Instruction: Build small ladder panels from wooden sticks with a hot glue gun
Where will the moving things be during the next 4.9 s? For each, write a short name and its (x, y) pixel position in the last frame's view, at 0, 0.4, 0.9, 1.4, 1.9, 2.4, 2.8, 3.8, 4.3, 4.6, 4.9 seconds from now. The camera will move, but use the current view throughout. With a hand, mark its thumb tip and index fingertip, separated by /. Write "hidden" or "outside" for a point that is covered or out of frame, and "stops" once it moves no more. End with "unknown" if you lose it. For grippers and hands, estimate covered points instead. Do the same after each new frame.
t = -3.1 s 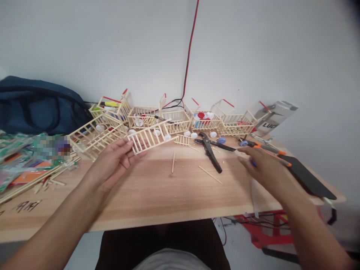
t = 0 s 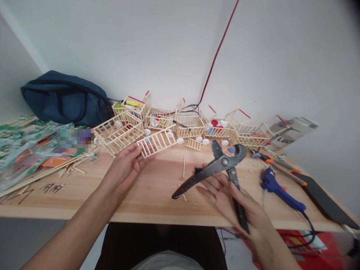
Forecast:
wooden stick ladder panel: (157, 143) (157, 142) (162, 144) (165, 144) (163, 144) (162, 145) (160, 145) (155, 145) (160, 142) (158, 147) (157, 149)
black cutting pliers: (224, 164) (201, 168) (193, 161) (189, 163) (185, 164) (187, 159) (189, 156) (220, 149) (205, 155) (176, 158) (171, 160)
left hand: (143, 148)/(145, 145) (143, 147)/(145, 144) (150, 149)/(152, 145) (153, 148)/(154, 149) (154, 148)/(152, 149) (150, 150)/(150, 149) (149, 150)/(150, 149) (145, 152)/(145, 149) (149, 149)/(149, 147) (155, 152)/(152, 153) (159, 158)/(152, 156)
right hand: (228, 181)/(210, 171) (209, 183)/(185, 172) (197, 176)/(180, 163) (186, 179)/(177, 163) (181, 185)/(168, 165) unknown

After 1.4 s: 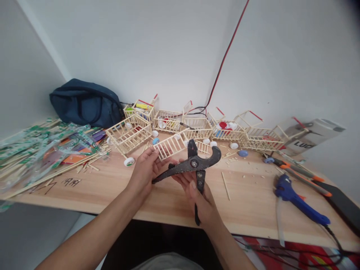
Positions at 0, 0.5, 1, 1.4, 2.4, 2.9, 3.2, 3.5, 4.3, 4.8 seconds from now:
wooden stick ladder panel: (172, 146) (170, 145) (169, 146) (167, 146) (163, 146) (167, 143) (165, 148) (164, 150) (166, 147) (169, 149)
black cutting pliers: (195, 164) (191, 165) (193, 160) (195, 157) (228, 151) (212, 157) (182, 159) (177, 160) (209, 163) (202, 161)
left hand: (161, 149)/(161, 150) (161, 149)/(160, 150) (157, 151)/(157, 150) (157, 151)/(157, 150) (153, 152)/(152, 150) (157, 150)/(157, 148) (162, 153)/(159, 154) (166, 158)/(159, 156) (152, 153)/(152, 152) (153, 155)/(158, 152)
right hand: (191, 180)/(183, 164) (187, 186)/(174, 166) unknown

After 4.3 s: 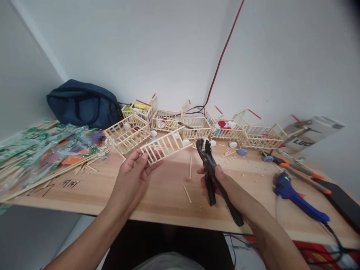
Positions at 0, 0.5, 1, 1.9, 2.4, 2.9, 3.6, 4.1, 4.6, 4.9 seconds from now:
wooden stick ladder panel: (164, 147) (167, 149) (166, 149) (164, 152) (162, 152) (162, 152) (163, 155) (166, 157) stops
black cutting pliers: (208, 163) (201, 161) (200, 160) (195, 162) (193, 162) (194, 160) (193, 161) stops
left hand: (150, 153)/(150, 152) (151, 155)/(156, 152) (149, 154)/(154, 152) (148, 157)/(153, 155) (147, 158)/(153, 156) (148, 160)/(153, 156) (149, 166)/(155, 159) (149, 171)/(155, 160) (151, 172)/(158, 161) (151, 172)/(158, 161)
right hand: (215, 165)/(199, 174) (207, 161)/(191, 172) (204, 161)/(190, 172) (198, 164)/(189, 176) (195, 164)/(189, 178) (194, 165)/(191, 178) (192, 166)/(191, 180) stops

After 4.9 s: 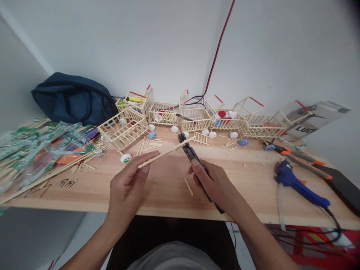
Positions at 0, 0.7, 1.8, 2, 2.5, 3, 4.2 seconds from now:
wooden stick ladder panel: (165, 153) (167, 158) (168, 155) (161, 148) (164, 151) (171, 158) (172, 162)
black cutting pliers: (191, 154) (191, 155) (192, 152) (198, 151) (201, 151) (198, 153) (196, 155)
left hand: (149, 167)/(156, 155) (150, 173)/(160, 157) (150, 169)/(161, 154) (145, 161)/(151, 151) (150, 159)/(154, 159) (158, 165)/(163, 164) (157, 169)/(164, 168)
right hand: (192, 160)/(192, 176) (192, 160)/(190, 176) (191, 159)/(192, 176) (199, 154)/(193, 169) (203, 154)/(193, 166) (201, 154)/(192, 169) (198, 159)/(193, 173)

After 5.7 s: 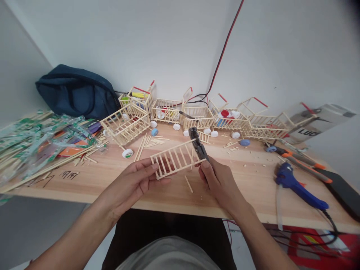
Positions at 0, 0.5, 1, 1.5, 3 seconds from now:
black cutting pliers: (201, 151) (205, 152) (204, 152) (204, 152) (218, 150)
right hand: (201, 161)/(202, 174) (205, 164)/(205, 175) (204, 163)/(203, 174) (205, 163)/(203, 173) (224, 152)/(206, 165)

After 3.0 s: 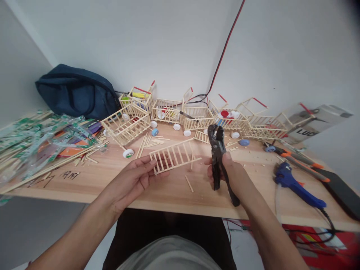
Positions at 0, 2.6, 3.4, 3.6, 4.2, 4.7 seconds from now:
wooden stick ladder panel: (172, 157) (176, 146) (176, 147) (176, 147) (177, 138) (183, 148)
black cutting pliers: (218, 150) (247, 137) (245, 139) (236, 146) (234, 157) (231, 155)
left hand: (158, 163)/(163, 159) (164, 142)/(163, 143) (179, 157)/(184, 150) (180, 154)/(178, 153) (177, 136)/(176, 139) (180, 137)/(180, 140)
right hand: (225, 152)/(207, 165) (243, 137)/(235, 151) (240, 141)/(239, 153) (228, 148)/(238, 154) (229, 150)/(237, 144) (191, 141)/(188, 141)

